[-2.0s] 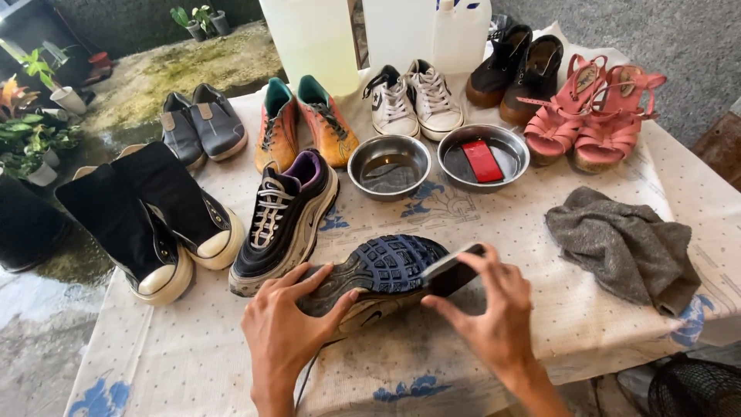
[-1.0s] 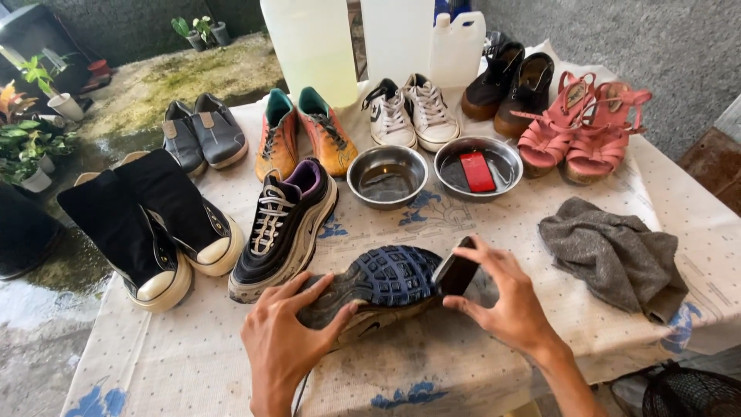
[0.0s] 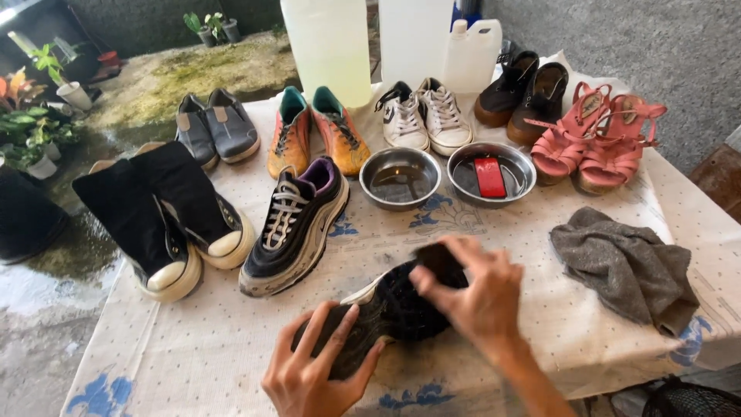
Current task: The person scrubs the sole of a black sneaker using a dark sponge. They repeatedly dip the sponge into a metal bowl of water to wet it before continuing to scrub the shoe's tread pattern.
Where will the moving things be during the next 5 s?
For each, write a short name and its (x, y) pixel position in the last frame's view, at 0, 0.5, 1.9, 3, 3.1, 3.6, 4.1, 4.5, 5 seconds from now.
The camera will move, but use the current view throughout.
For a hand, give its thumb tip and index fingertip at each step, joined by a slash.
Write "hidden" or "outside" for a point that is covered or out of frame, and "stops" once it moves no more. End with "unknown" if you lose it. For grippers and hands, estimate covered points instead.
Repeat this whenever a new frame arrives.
dark sponge: (438, 265) (461, 276) (395, 186) (392, 183) (390, 183) stops
right hand: (413, 275)/(439, 236) (447, 302)/(459, 256) (377, 191)/(404, 172) (376, 193)/(404, 174) (375, 194)/(406, 175) (377, 194)/(406, 181) (377, 192)/(405, 183) (375, 188)/(407, 175) (382, 191)/(409, 178)

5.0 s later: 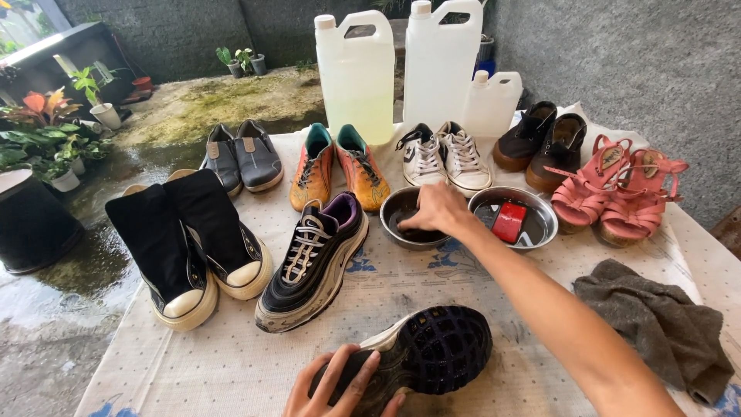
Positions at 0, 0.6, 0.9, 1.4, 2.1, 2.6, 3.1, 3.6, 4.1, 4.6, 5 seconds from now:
dark sponge: (409, 217) (411, 210) (412, 207) (424, 199) (424, 203) (424, 204) (425, 201) stops
right hand: (401, 229)/(430, 218) (397, 221)/(424, 210) (399, 221)/(420, 201) (416, 200)/(421, 191) (417, 207)/(420, 188) (417, 210)/(419, 191) (420, 207)/(421, 189) stops

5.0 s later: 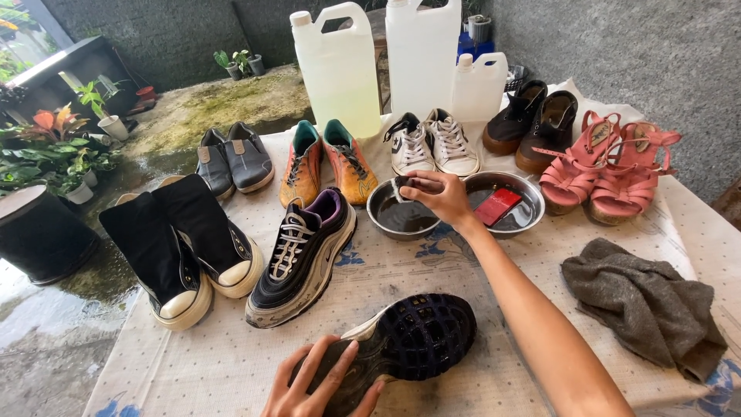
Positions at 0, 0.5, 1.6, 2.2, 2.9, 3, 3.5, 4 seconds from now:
dark sponge: (408, 188) (409, 187) (417, 164) (409, 199) (408, 194) (406, 190) (415, 183) (413, 196)
right hand: (404, 192)/(405, 177) (404, 192)/(406, 176) (410, 171)/(412, 150) (392, 214)/(402, 184) (391, 205)/(403, 182) (388, 201)/(405, 175) (397, 189)/(406, 178) (391, 208)/(404, 187)

